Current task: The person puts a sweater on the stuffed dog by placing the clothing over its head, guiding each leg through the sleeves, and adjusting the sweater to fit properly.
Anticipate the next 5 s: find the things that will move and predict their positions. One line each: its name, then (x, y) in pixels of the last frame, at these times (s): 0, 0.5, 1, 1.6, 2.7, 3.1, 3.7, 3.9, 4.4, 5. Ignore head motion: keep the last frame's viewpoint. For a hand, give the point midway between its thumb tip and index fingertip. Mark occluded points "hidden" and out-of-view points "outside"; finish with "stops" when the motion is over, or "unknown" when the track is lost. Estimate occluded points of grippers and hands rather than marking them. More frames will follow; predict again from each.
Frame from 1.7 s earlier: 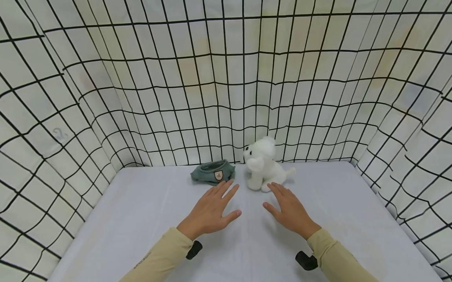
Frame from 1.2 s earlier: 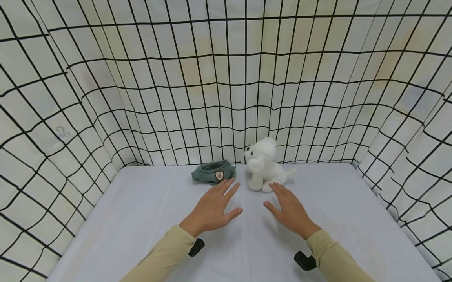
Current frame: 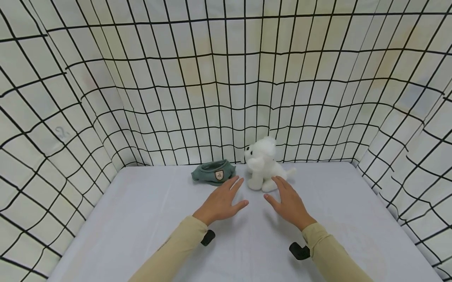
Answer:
right hand: (259, 186) (261, 183) (261, 180) (260, 177) (259, 173) (258, 171) (255, 169) (255, 169) (254, 168) (261, 168)

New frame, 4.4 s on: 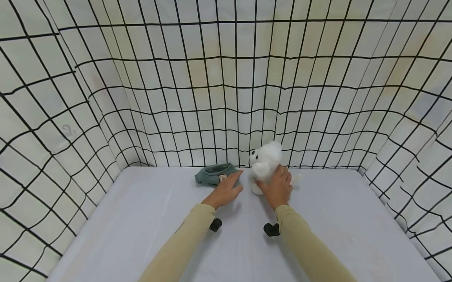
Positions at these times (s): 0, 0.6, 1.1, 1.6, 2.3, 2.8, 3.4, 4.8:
white stuffed dog: (267, 167) (275, 168) (272, 171) (267, 176) (262, 176) (259, 179) (260, 182) (258, 189)
left hand: (234, 177) (233, 178) (234, 176) (238, 177) (246, 184) (245, 188) (244, 192) (233, 191)
right hand: (259, 172) (266, 173) (263, 177) (261, 180) (258, 178) (258, 182) (258, 189) (260, 196)

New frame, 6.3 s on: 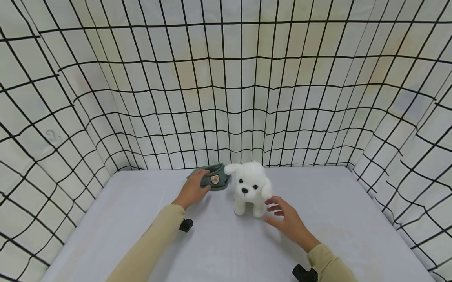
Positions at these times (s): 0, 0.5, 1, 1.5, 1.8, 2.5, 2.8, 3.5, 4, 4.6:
small green sweater with badge: (212, 178) (212, 178) (213, 181) (213, 183) (213, 184) (211, 195) (211, 201) (210, 217) (209, 218) (205, 221)
left hand: (202, 179) (203, 179) (205, 184) (204, 189) (203, 192) (200, 201) (199, 207) (196, 222) (195, 219) (186, 206)
right hand: (255, 208) (250, 211) (245, 211) (242, 213) (240, 212) (232, 214) (229, 213) (220, 215) (213, 213) (204, 209)

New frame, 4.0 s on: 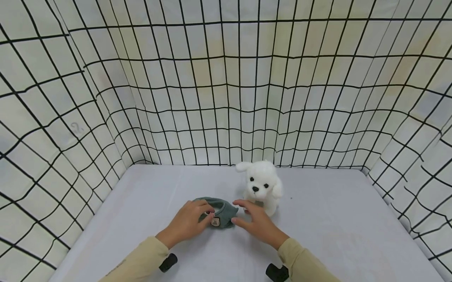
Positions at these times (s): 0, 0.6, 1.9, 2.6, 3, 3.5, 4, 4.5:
small green sweater with badge: (220, 214) (215, 216) (212, 219) (212, 222) (214, 222) (221, 223) (230, 225) (239, 225)
left hand: (206, 214) (197, 201) (194, 206) (194, 203) (194, 207) (199, 209) (205, 214) (212, 212)
right hand: (223, 209) (215, 205) (211, 205) (210, 202) (216, 205) (225, 207) (234, 210) (245, 211)

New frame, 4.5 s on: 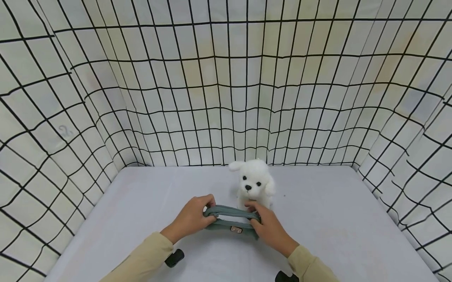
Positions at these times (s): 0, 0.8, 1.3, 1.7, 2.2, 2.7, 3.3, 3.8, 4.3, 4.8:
white stuffed dog: (254, 184) (254, 184) (254, 184) (254, 184) (254, 184) (246, 170) (248, 186) (248, 186) stops
small green sweater with badge: (232, 224) (243, 222) (245, 211) (245, 199) (248, 192) (249, 196) (252, 200) stops
left hand: (206, 212) (223, 211) (225, 202) (225, 194) (226, 185) (232, 175) (236, 174) (236, 176) stops
right hand: (239, 210) (243, 207) (247, 200) (247, 196) (249, 187) (249, 178) (250, 179) (253, 178) (254, 177) (259, 180)

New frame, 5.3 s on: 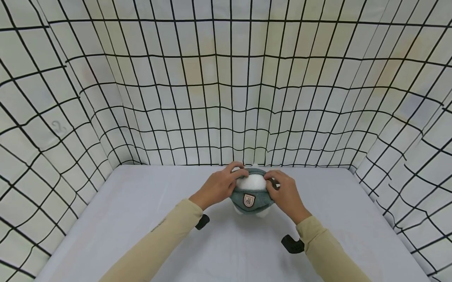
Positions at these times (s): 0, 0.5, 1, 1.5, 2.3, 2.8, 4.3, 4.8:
small green sweater with badge: (251, 200) (251, 201) (250, 202) (251, 205) (250, 210) (250, 211) (259, 203) (260, 204)
left hand: (233, 177) (234, 180) (238, 179) (238, 181) (239, 186) (235, 187) (223, 180) (223, 181)
right hand: (255, 180) (253, 181) (247, 182) (250, 185) (249, 187) (251, 188) (270, 193) (270, 190)

